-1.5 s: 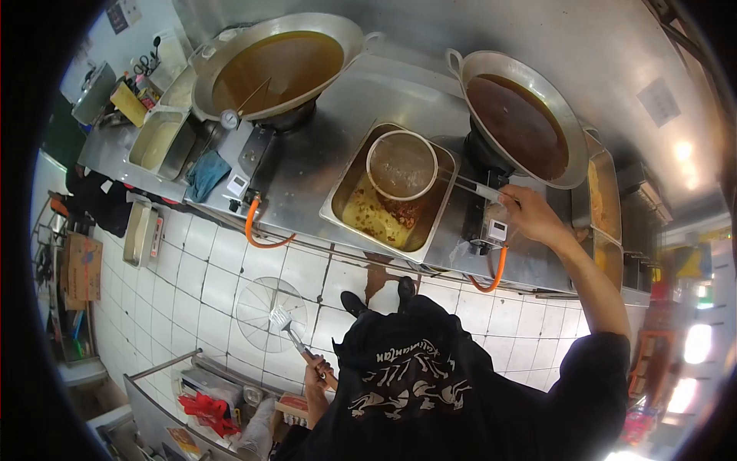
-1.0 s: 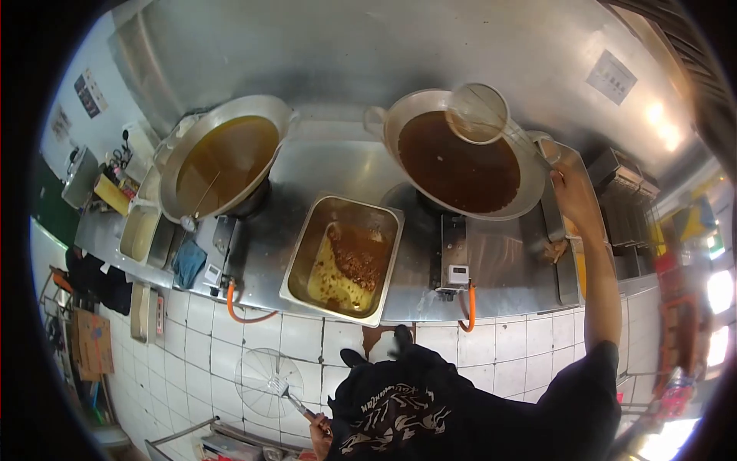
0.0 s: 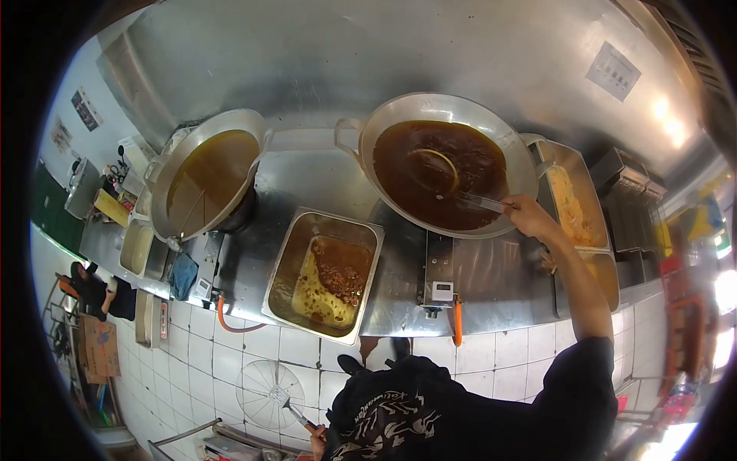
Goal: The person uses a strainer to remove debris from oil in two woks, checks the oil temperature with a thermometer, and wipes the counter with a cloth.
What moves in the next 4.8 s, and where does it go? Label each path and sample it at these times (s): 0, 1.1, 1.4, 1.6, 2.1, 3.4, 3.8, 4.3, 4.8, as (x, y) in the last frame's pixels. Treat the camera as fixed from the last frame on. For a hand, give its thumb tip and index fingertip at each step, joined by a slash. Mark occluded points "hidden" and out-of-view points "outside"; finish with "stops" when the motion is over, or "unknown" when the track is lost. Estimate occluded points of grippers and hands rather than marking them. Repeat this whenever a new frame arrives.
small fine-mesh strainer: (434, 173) (402, 140) (404, 144) (402, 150) (402, 154) (404, 160) (436, 88) (435, 126) (426, 148)
right hand: (504, 204)/(501, 205) (501, 199)/(493, 203) (503, 204)/(494, 207) (506, 210)/(495, 208) (507, 218)/(494, 213) (511, 222)/(498, 218) (552, 184)/(539, 183) (532, 199)/(530, 209) (515, 207)/(508, 215)

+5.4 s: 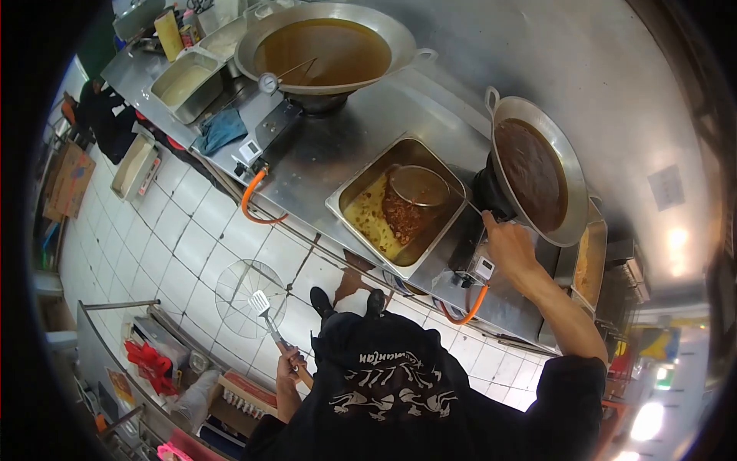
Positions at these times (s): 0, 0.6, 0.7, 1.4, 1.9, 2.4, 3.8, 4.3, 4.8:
small fine-mesh strainer: (419, 186) (422, 195) (420, 186) (468, 159) (590, 178) (549, 162) (542, 138) (542, 141) (541, 146)
right hand: (495, 234)/(490, 211) (487, 242)/(485, 217) (488, 244)/(487, 219) (559, 252)/(553, 254) (605, 217)/(607, 216) (579, 207)/(577, 207) (588, 214)/(581, 211) (590, 217)/(581, 216) (588, 220)/(580, 218)

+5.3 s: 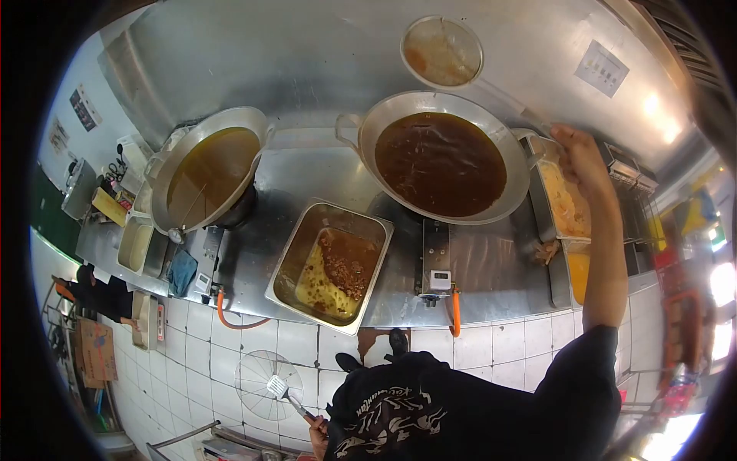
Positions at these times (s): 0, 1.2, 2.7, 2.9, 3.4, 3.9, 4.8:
small fine-mesh strainer: (442, 53) (420, 92) (304, 250) (310, 236) (445, 115) (476, 134) (409, 161)
right hand: (555, 127)/(548, 133) (520, 161)/(524, 168) (398, 269)/(380, 247) (411, 250)/(408, 231) (542, 174)/(538, 177) (525, 175)/(525, 171) (495, 185)/(487, 189)

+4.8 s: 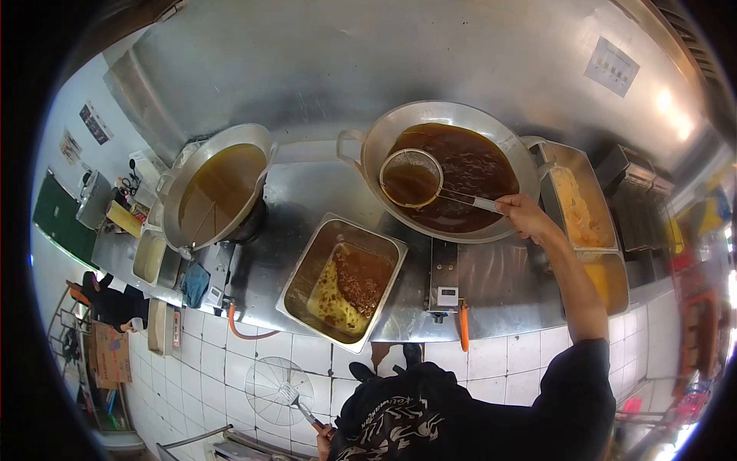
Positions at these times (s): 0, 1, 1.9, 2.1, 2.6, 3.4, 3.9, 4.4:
small fine-mesh strainer: (411, 179) (490, 123) (421, 168) (417, 184) (411, 179) (498, 135) (473, 176) (420, 192)
right hand: (500, 201)/(493, 205) (541, 170)/(541, 172) (501, 176)/(501, 181) (505, 189)/(502, 196) (508, 207)/(502, 210) (558, 176)/(554, 167) (529, 207)/(532, 208) (503, 217)/(500, 226)

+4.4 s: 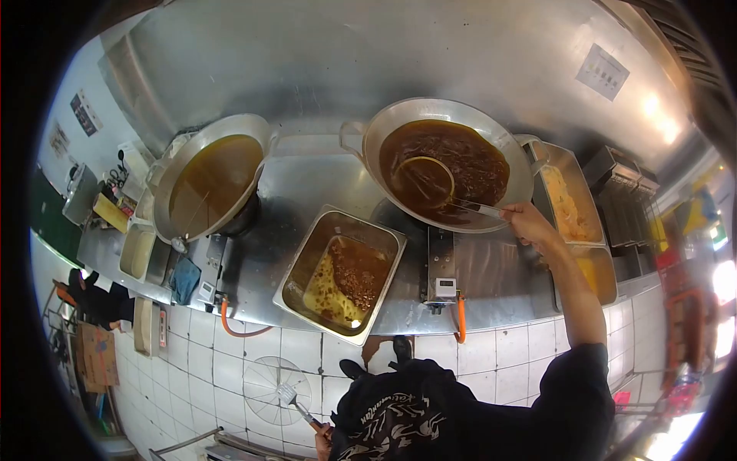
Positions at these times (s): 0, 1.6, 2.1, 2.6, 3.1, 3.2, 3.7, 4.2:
small fine-mesh strainer: (424, 183) (415, 140) (415, 152) (425, 153) (458, 120) (453, 150) (470, 125) (486, 96)
right hand: (503, 208)/(500, 216) (478, 221)/(471, 216) (484, 238)/(473, 232) (498, 236)/(490, 239) (527, 219)/(523, 231) (517, 230)/(516, 241) (529, 216)/(524, 221) (541, 209)/(543, 221)

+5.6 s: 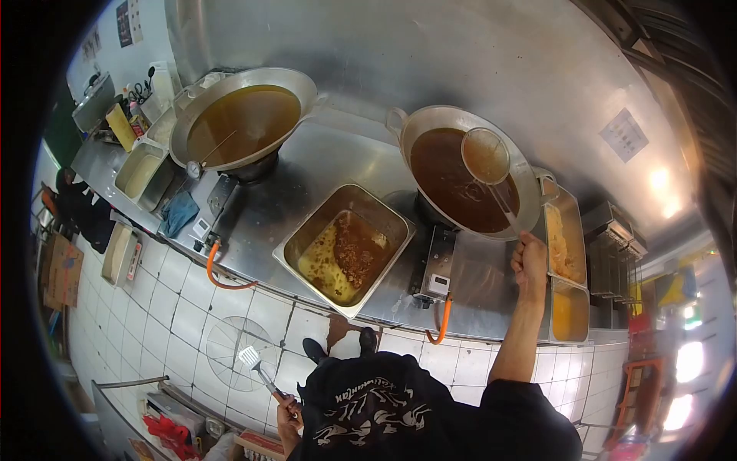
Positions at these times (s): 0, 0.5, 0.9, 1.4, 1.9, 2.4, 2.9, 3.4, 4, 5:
small fine-mesh strainer: (486, 156) (499, 136) (548, 78) (505, 115) (431, 136) (343, 218) (350, 235) (308, 265) (333, 246) (342, 270)
large wire skimmer and slotted spatula: (249, 357) (249, 360) (249, 361) (252, 363) (249, 361) (244, 354) (235, 350) (241, 351) (237, 360) (295, 287)
steel pan of oily fried debris: (344, 248) (344, 248) (344, 248) (344, 248) (344, 248) (344, 248) (344, 248) (337, 253) (324, 263) (344, 277)
left hand: (292, 394)/(287, 398) (294, 396)/(287, 401) (293, 396)/(286, 403) (294, 397)/(287, 404) (289, 397)/(283, 404) (283, 394)/(277, 398) (270, 389)/(265, 392) (273, 393)/(268, 395) (272, 402)/(266, 405) (281, 397)/(270, 390)
right hand: (525, 229)/(524, 235) (541, 212)/(540, 217) (576, 190)/(573, 198) (539, 214)/(532, 216) (505, 227)/(500, 224) (430, 268)/(422, 246) (424, 275)/(413, 251) (393, 308)/(384, 284) (424, 298)/(413, 275) (316, 342)/(316, 334)

